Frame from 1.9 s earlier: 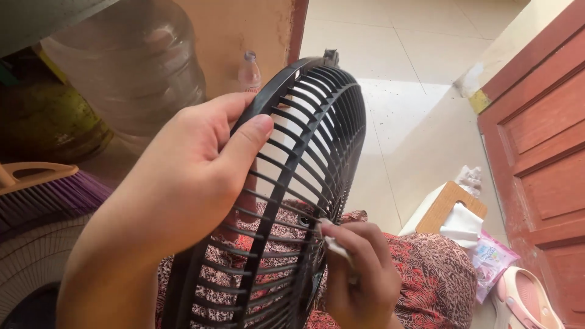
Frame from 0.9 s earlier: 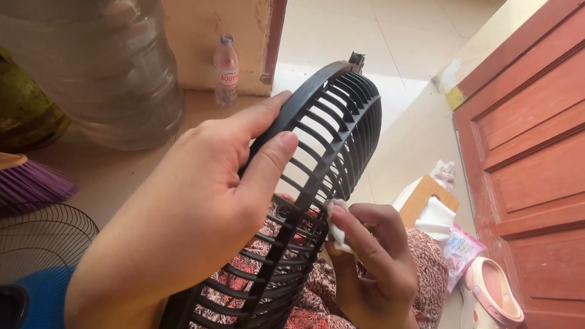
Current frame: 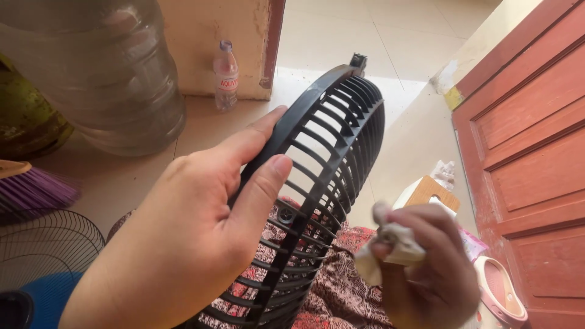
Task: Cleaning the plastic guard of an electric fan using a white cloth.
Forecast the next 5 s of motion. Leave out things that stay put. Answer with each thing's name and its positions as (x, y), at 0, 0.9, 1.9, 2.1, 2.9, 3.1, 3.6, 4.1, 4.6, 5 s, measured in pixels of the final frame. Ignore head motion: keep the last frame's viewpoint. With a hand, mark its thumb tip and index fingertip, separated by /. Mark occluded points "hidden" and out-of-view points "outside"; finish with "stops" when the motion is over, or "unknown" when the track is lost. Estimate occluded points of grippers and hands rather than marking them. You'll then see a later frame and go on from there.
black plastic fan guard: (302, 201) (315, 205) (337, 200) (333, 203) (295, 206) (268, 214) (277, 216) (282, 218) (290, 223) (289, 217)
white cloth: (388, 245) (354, 232) (383, 209) (375, 233) (362, 229) (333, 238) (318, 276) (327, 246) (344, 241) (376, 247)
left hand: (284, 160)/(302, 115) (295, 183)/(307, 128) (303, 207)/(310, 136) (290, 209)/(299, 143) (297, 103)/(295, 138) (343, 62)/(301, 94) (301, 107)/(306, 99) (311, 102)/(312, 96) (326, 112)/(326, 108) (317, 108)/(305, 122)
right hand: (372, 236)/(377, 211) (362, 231)/(359, 204) (382, 210)/(386, 182) (378, 229)/(381, 206) (355, 222)/(364, 200) (328, 227)/(336, 204) (308, 267)/(328, 242) (332, 248)/(328, 214) (342, 240)/(347, 211) (369, 235)/(376, 212)

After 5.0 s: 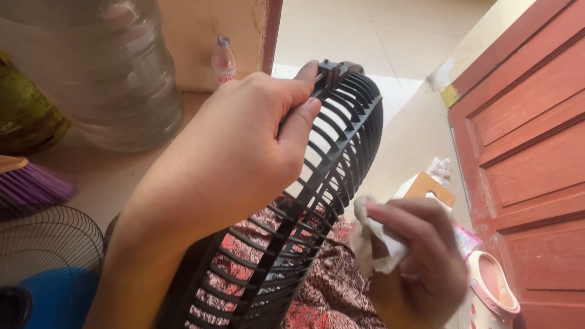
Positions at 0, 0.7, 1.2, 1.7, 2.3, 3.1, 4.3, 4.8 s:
black plastic fan guard: (291, 210) (287, 209) (283, 208) (284, 204) (285, 200) (294, 192) (295, 199) (260, 200)
white cloth: (375, 239) (343, 217) (335, 226) (337, 222) (335, 226) (369, 213) (339, 213) (318, 243)
left hand: (317, 104)/(305, 118) (301, 115)/(299, 92) (291, 122)/(289, 105) (285, 125)/(291, 100) (273, 142)/(277, 150) (255, 159)/(261, 111) (249, 168)/(254, 113) (317, 86)/(292, 93)
right hand: (368, 228)/(374, 205) (349, 214)/(350, 186) (343, 229)/(346, 198) (344, 221)/(342, 190) (347, 227)/(341, 197) (379, 213)/(370, 187) (343, 221)/(349, 183) (319, 238)/(329, 210)

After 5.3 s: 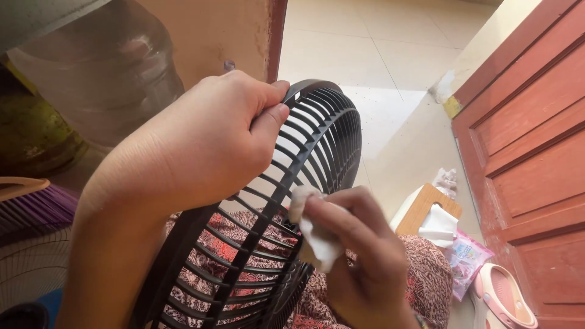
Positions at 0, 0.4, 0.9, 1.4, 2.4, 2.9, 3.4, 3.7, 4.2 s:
black plastic fan guard: (265, 215) (263, 217) (265, 212) (268, 211) (272, 210) (277, 212) (281, 208) (264, 209) (256, 207)
white cloth: (314, 230) (341, 251) (345, 237) (348, 237) (336, 216) (369, 226) (347, 211) (330, 241) (317, 242)
left hand: (282, 113)/(273, 137) (275, 114)/(280, 128) (260, 125)/(257, 136) (262, 130)/(276, 117) (252, 142)/(261, 114) (259, 146)/(270, 117) (253, 158)/(266, 116) (237, 157)/(247, 120) (210, 161)/(217, 122)
right hand: (324, 235)/(316, 202) (349, 243)/(335, 221) (351, 235)/(334, 209) (357, 235)/(338, 209) (361, 222)/(331, 185) (382, 227)/(358, 196) (371, 212)/(347, 178) (350, 237)/(329, 211) (341, 244)/(319, 210)

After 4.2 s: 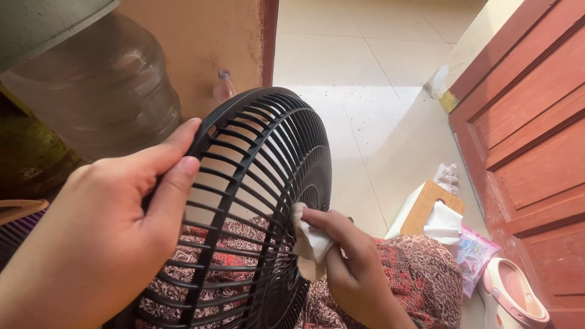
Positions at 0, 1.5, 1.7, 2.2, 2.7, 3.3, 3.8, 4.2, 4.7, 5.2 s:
black plastic fan guard: (245, 212) (248, 221) (255, 221) (258, 223) (266, 219) (270, 215) (275, 211) (279, 211) (268, 212) (276, 209)
white cloth: (310, 243) (337, 253) (302, 238) (313, 225) (318, 220) (319, 221) (353, 221) (358, 246) (328, 255) (326, 233)
left hand: (194, 169)/(200, 129) (234, 143)/(239, 119) (240, 148)/(243, 122) (246, 157)/(246, 136) (247, 161)/(253, 127) (247, 168)/(252, 127) (247, 175)/(252, 132) (240, 185)/(245, 136) (220, 204)/(220, 153) (227, 212)/(233, 155)
right hand: (335, 243)/(311, 211) (352, 248)/(323, 222) (327, 245)/(295, 207) (336, 233)/(301, 199) (339, 228)/(308, 193) (338, 223)/(314, 192) (370, 220)/(350, 191) (375, 242)/(354, 217) (348, 252)/(324, 230) (343, 237)/(329, 206)

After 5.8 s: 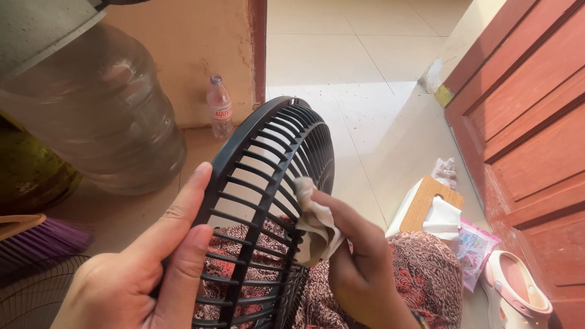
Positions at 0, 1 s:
black plastic fan guard: (260, 218) (241, 249)
white cloth: (314, 226) (291, 263)
left hand: (199, 236)/(198, 176) (230, 160)/(235, 139)
right hand: (334, 234)/(311, 198) (313, 268)/(289, 234)

